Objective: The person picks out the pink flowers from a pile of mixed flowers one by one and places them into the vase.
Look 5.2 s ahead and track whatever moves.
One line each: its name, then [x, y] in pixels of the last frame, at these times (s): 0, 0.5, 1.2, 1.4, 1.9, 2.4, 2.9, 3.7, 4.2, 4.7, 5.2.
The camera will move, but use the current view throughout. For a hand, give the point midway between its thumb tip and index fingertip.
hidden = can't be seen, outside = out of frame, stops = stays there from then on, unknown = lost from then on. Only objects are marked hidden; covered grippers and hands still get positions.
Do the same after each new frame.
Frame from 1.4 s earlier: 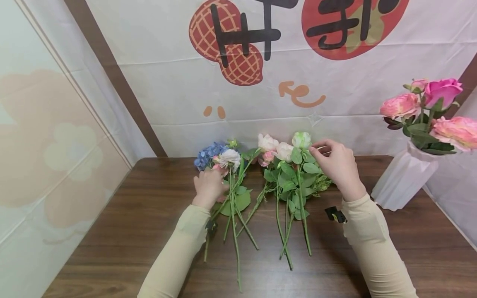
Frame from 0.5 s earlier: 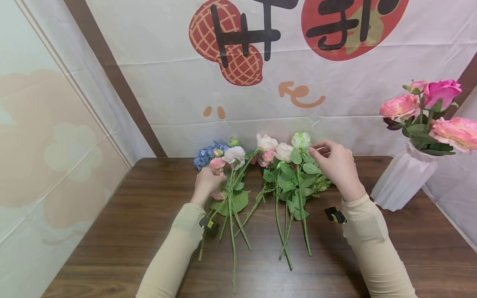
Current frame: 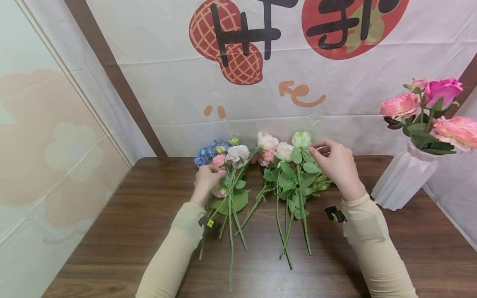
pink peony stem with green bud: [219, 163] [221, 166] [223, 170] [225, 171] [226, 171] [227, 170] [226, 167] [225, 157] [226, 151] [232, 136] [227, 123]
white flower with long stem: [238, 155] [240, 159] [239, 162] [241, 162] [243, 162] [244, 163] [249, 159] [243, 167] stops
left hand: [214, 172] [209, 171] [216, 189] [217, 192] [224, 193] [228, 188] [230, 186] [224, 177] [220, 167] [222, 163] [223, 152]

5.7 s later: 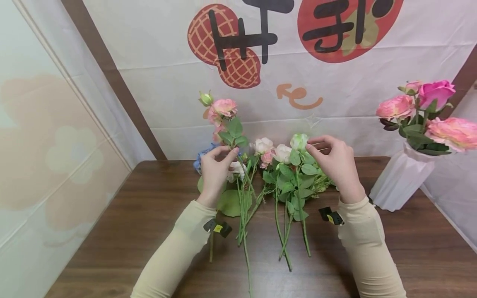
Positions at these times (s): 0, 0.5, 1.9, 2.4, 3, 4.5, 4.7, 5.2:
pink peony stem with green bud: [226, 119] [239, 121] [243, 133] [246, 133] [247, 133] [334, 91] [346, 84] [375, 60]
left hand: [228, 149] [239, 149] [249, 153] [250, 154] [252, 156] [195, 169] [194, 172] [190, 176]
right hand: [297, 143] [283, 144] [258, 159] [259, 162] [261, 163] [343, 124] [356, 118] [383, 100]

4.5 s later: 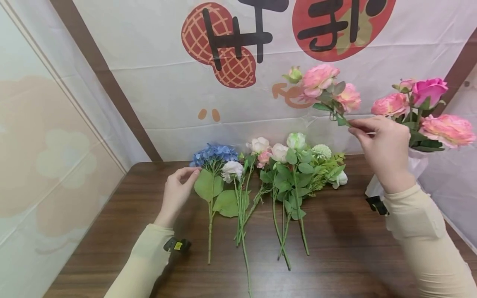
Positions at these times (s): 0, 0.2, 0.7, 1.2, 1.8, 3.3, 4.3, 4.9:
pink peony stem with green bud: [329, 89] [341, 83] [370, 58] [389, 56] [400, 76] [402, 99] [400, 98] [413, 100]
left hand: [191, 170] [190, 173] [186, 177] [179, 178] [175, 178] stops
right hand: [339, 122] [352, 116] [378, 98] [390, 97] [397, 113] [399, 134] [396, 121] [400, 123]

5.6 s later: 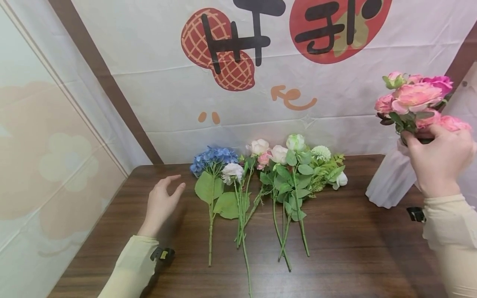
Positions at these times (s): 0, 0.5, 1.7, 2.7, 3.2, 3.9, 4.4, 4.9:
right hand: [400, 131] [403, 133] [404, 135] [374, 126] [323, 133] [304, 138] stops

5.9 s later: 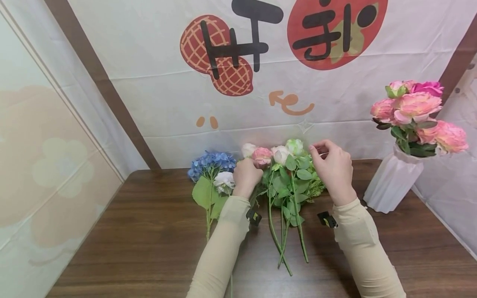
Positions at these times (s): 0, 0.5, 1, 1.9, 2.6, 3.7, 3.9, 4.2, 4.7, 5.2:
pink peony stem with pale pink bud: [262, 158] [258, 148] [256, 138] [245, 122] [237, 122] [242, 117] [247, 117] [251, 117] [251, 117] [272, 107]
left hand: [248, 172] [246, 162] [245, 152] [239, 143] [240, 141] [244, 142] [243, 147] [243, 150] [242, 148] [246, 148]
right hand: [301, 146] [298, 147] [288, 152] [269, 148] [265, 149] [262, 152] [261, 153] [262, 155] [262, 155] [278, 148]

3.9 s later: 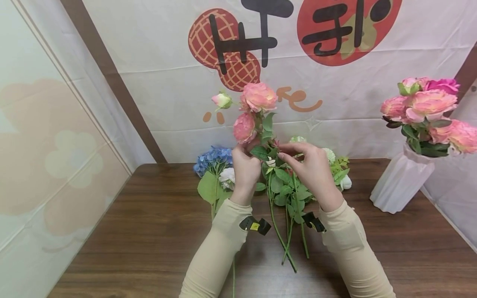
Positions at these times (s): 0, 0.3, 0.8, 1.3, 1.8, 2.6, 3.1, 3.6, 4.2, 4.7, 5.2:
pink peony stem with pale pink bud: [254, 113] [258, 113] [259, 113] [280, 103] [316, 100] [368, 79] [426, 81] [452, 60] [463, 49] [459, 42] [435, 46]
left hand: [250, 143] [249, 147] [248, 144] [253, 144] [249, 154] [208, 165] [188, 172] [179, 173] stops
right hand: [268, 150] [269, 151] [269, 151] [285, 145] [319, 142] [364, 124] [397, 120] [416, 106] [427, 97] [425, 90] [404, 92]

